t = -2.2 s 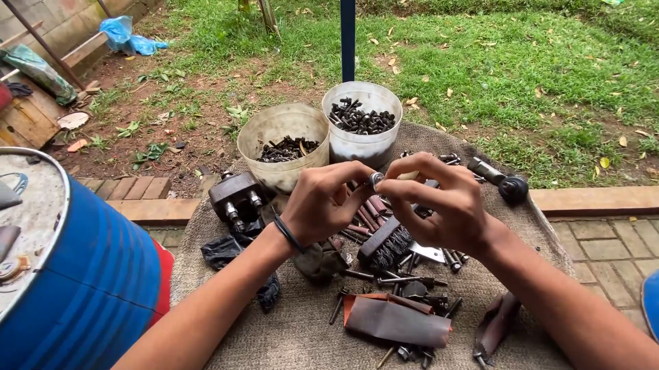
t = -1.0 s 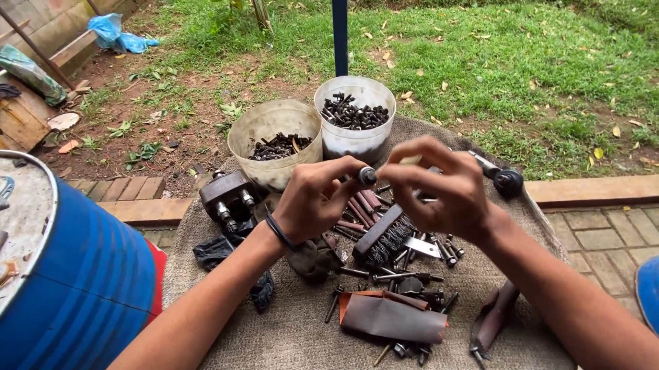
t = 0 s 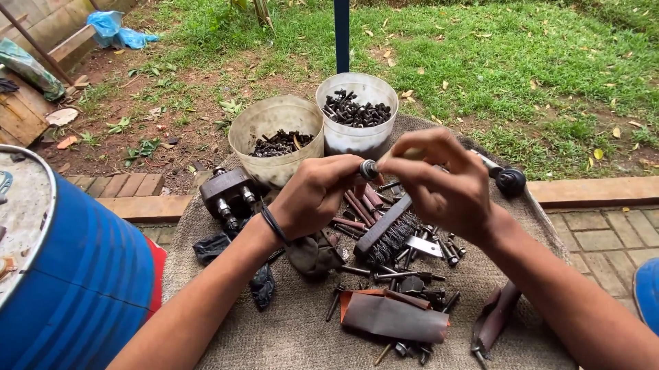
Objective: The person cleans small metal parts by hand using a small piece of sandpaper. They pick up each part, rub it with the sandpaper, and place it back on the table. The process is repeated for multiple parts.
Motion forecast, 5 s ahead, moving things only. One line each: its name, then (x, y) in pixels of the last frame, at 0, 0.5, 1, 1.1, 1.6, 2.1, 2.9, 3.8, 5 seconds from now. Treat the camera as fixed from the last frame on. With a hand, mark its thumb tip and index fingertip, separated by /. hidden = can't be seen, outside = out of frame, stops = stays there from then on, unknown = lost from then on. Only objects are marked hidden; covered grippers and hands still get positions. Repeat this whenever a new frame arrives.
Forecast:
small metal bolt: (369, 169) (366, 166) (368, 167) (366, 167) (366, 166) (364, 164) (360, 159) (357, 161) (359, 156)
small folded piece of sandpaper: (408, 156) (405, 158) (396, 171) (397, 162) (400, 159) (386, 147) (377, 158) (372, 155) (377, 166)
left hand: (362, 172)/(369, 186) (362, 169)/(371, 177) (364, 170)/(371, 178) (365, 171)/(373, 177) (362, 169)/(370, 168) (367, 168)/(376, 165) (359, 170)/(362, 176) (366, 167)/(371, 172) (359, 168)/(367, 168)
right hand: (396, 161)/(376, 167) (394, 161)/(375, 170) (384, 175)/(364, 184) (388, 164)/(369, 172) (390, 161)/(370, 172) (396, 145)/(381, 144) (377, 166)/(358, 166) (384, 167)/(356, 166) (387, 174)/(361, 175)

